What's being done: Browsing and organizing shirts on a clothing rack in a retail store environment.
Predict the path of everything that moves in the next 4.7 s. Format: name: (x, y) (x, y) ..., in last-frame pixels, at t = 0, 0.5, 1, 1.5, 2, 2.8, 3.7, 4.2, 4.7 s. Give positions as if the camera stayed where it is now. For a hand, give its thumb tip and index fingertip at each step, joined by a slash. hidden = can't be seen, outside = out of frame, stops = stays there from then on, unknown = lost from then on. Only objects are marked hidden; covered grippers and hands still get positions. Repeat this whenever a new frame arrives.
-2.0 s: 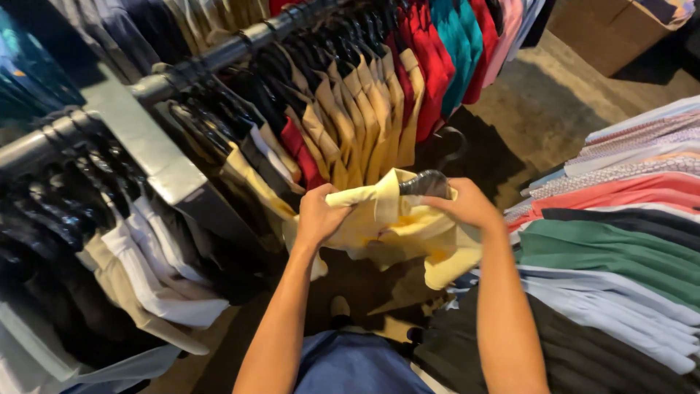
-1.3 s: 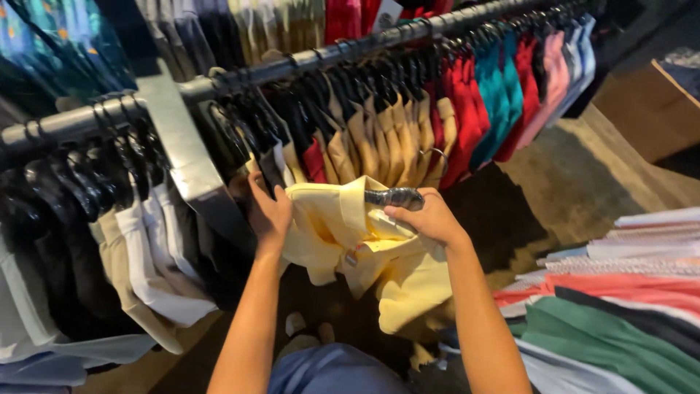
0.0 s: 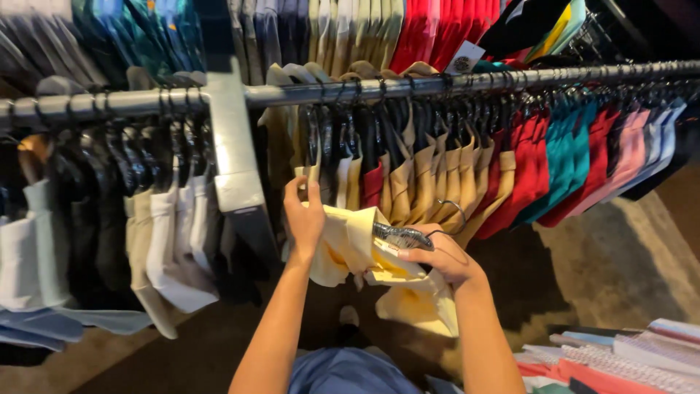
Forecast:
pale yellow polo shirt on black hanger: (370, 260) (314, 276) (332, 231) (344, 217) (333, 216) (314, 213) stops
left hand: (316, 184)/(307, 177) (294, 180)/(277, 161) (345, 147)/(336, 128) (364, 150)/(353, 136) (390, 149)/(391, 128) (222, 174)/(223, 159) (143, 195)/(148, 186) (92, 185)/(88, 168) (119, 222)/(123, 216)
right hand: (397, 257)/(394, 245) (300, 226)/(300, 213) (326, 148)/(321, 152) (327, 164)/(329, 175) (341, 130)/(332, 125) (236, 192)/(257, 145) (169, 187)/(165, 160) (146, 222)/(149, 214) (111, 213)/(120, 197)

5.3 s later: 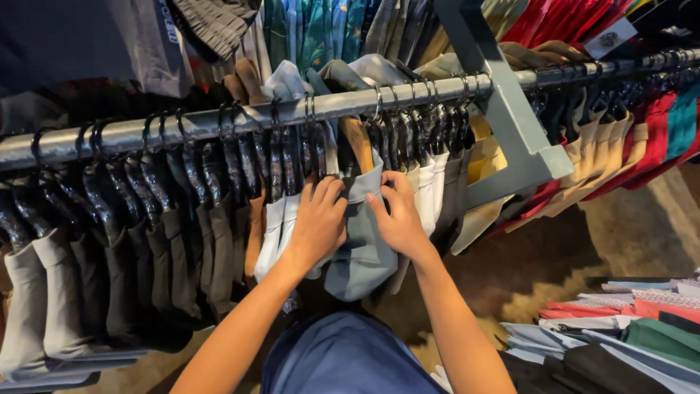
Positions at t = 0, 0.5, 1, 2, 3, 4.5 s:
gray-blue polo shirt on wooden hanger: (361, 232) (362, 229) (380, 242) (450, 263) (542, 353) (554, 325)
left hand: (337, 216)/(340, 205) (338, 217)/(341, 209) (345, 222)/(346, 213) (435, 181)/(426, 199) (592, 350)/(558, 319) (601, 338)/(605, 319)
right hand: (366, 196)/(381, 211) (353, 203)/(371, 217) (386, 230)/(400, 243) (551, 289)/(543, 293) outside/(605, 390) (557, 325)/(571, 317)

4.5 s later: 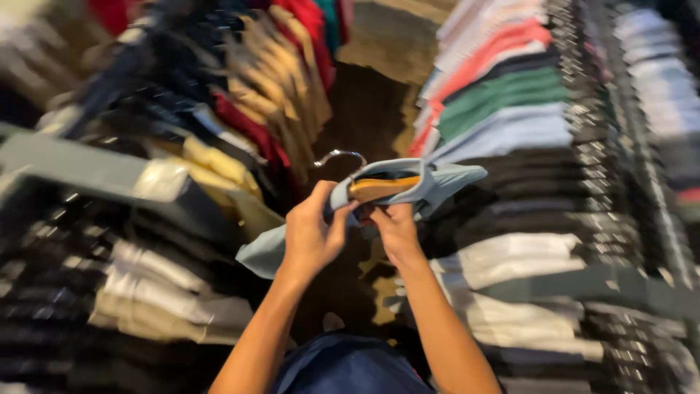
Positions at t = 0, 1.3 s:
gray-blue polo shirt on wooden hanger: (366, 202) (214, 219)
left hand: (353, 205)/(342, 192) (249, 250)/(217, 237)
right hand: (361, 205)/(362, 190) (246, 221)/(241, 214)

